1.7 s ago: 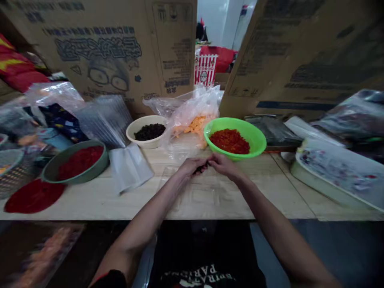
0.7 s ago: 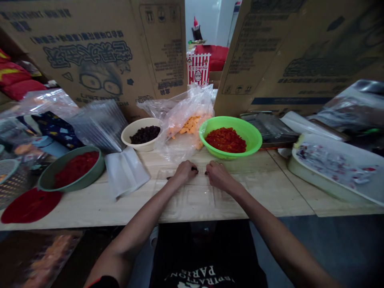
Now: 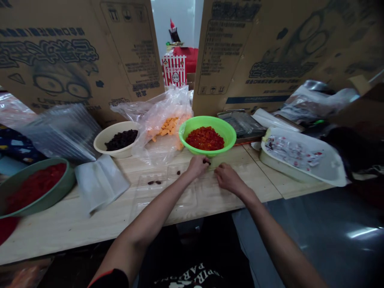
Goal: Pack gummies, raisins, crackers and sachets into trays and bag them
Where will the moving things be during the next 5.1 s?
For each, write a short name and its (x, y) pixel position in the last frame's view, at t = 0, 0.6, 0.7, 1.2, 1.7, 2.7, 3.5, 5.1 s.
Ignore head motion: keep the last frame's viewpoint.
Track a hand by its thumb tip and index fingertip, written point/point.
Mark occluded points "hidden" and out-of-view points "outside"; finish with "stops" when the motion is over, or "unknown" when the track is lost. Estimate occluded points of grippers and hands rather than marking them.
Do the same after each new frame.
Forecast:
handful of dark raisins: (206, 161) (209, 163) (209, 164) (195, 163) (199, 167) hidden hidden hidden
left hand: (206, 165)/(210, 163) (209, 166)/(212, 169) (209, 166)/(213, 168) (197, 161)/(200, 159) (200, 170)/(204, 169) (235, 167)/(238, 169) (237, 164)/(240, 163) (151, 156)/(154, 156)
right hand: (219, 175)/(216, 175) (216, 183)/(210, 181) (216, 183)/(210, 182) (214, 168)/(208, 163) (214, 167)/(210, 165) (245, 182)/(242, 172) (246, 182)/(245, 173) unknown

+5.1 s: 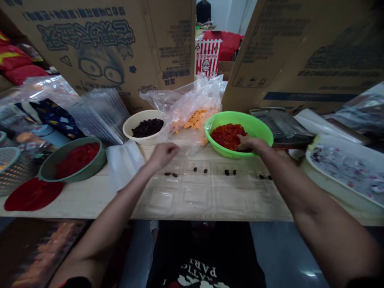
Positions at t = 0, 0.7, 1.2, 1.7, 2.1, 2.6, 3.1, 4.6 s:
handful of red gummies: hidden hidden hidden hidden (181, 157) (173, 166) (170, 170) hidden
left hand: (175, 148)/(178, 149) (225, 171)/(226, 174) (216, 164)/(224, 163) (150, 134)/(150, 128) (164, 182)/(163, 168) (157, 174)/(160, 174) (158, 172)/(163, 169) (160, 174)/(163, 174)

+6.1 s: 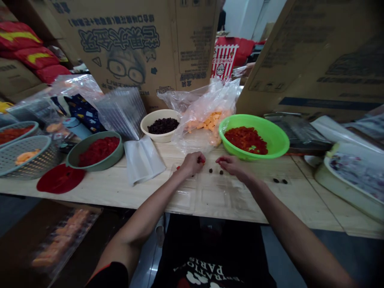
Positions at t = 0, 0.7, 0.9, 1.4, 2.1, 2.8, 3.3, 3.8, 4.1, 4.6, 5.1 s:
red gummy: hidden hidden hidden hidden hidden (186, 163) (188, 166) (189, 169) (190, 171) (202, 171) hidden
left hand: (201, 165)/(204, 162) (199, 164)/(202, 160) (202, 165)/(203, 163) (199, 166)/(204, 163) (199, 162)/(202, 164) (186, 162)/(184, 164) (41, 178)/(37, 173) (90, 159)/(90, 161) (188, 171)/(191, 170) (200, 165)/(203, 167) (216, 168)/(218, 169)
right hand: (219, 162)/(216, 164) (215, 161)/(211, 160) (215, 165)/(211, 163) (219, 161)/(215, 158) (227, 162)/(220, 160) unknown

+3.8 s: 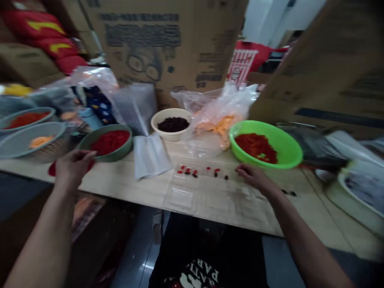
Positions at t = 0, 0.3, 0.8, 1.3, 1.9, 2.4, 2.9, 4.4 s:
red gummy: (199, 170) (199, 172) (211, 174) hidden hidden hidden hidden hidden
left hand: (104, 149)/(104, 151) (197, 172)/(200, 171) (209, 168)/(211, 170) (225, 173)/(227, 174) (231, 178)/(232, 180) (236, 174)/(241, 175) (242, 178)/(243, 176) (246, 175)/(248, 176)
right hand: (241, 172)/(240, 175) (230, 169)/(228, 170) (235, 171)/(227, 166) (255, 155)/(253, 150) (252, 145)/(249, 145) (252, 174)/(246, 173) (255, 179)/(244, 172) (258, 179)/(256, 177)

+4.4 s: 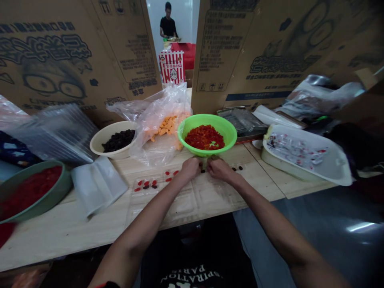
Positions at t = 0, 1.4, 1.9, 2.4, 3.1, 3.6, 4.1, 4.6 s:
left hand: (199, 168)/(202, 168) (212, 189)/(211, 174) (192, 175)/(198, 168) (166, 174)/(167, 176) (216, 167)/(219, 170) (219, 163)/(222, 163) (218, 162)/(221, 163) (221, 164)/(222, 166)
right hand: (210, 167)/(209, 166) (193, 148)/(192, 141) (214, 130)/(219, 133) (239, 157)/(239, 159) (230, 164)/(225, 166) (234, 157)/(230, 158) (238, 159)/(231, 158) (242, 163)/(233, 156)

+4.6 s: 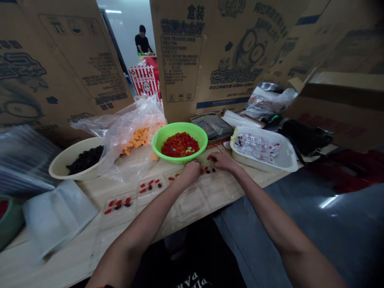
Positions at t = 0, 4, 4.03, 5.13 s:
left hand: (197, 168)/(198, 170) (109, 216)/(117, 213) (111, 212)/(120, 209) (95, 219)/(99, 217)

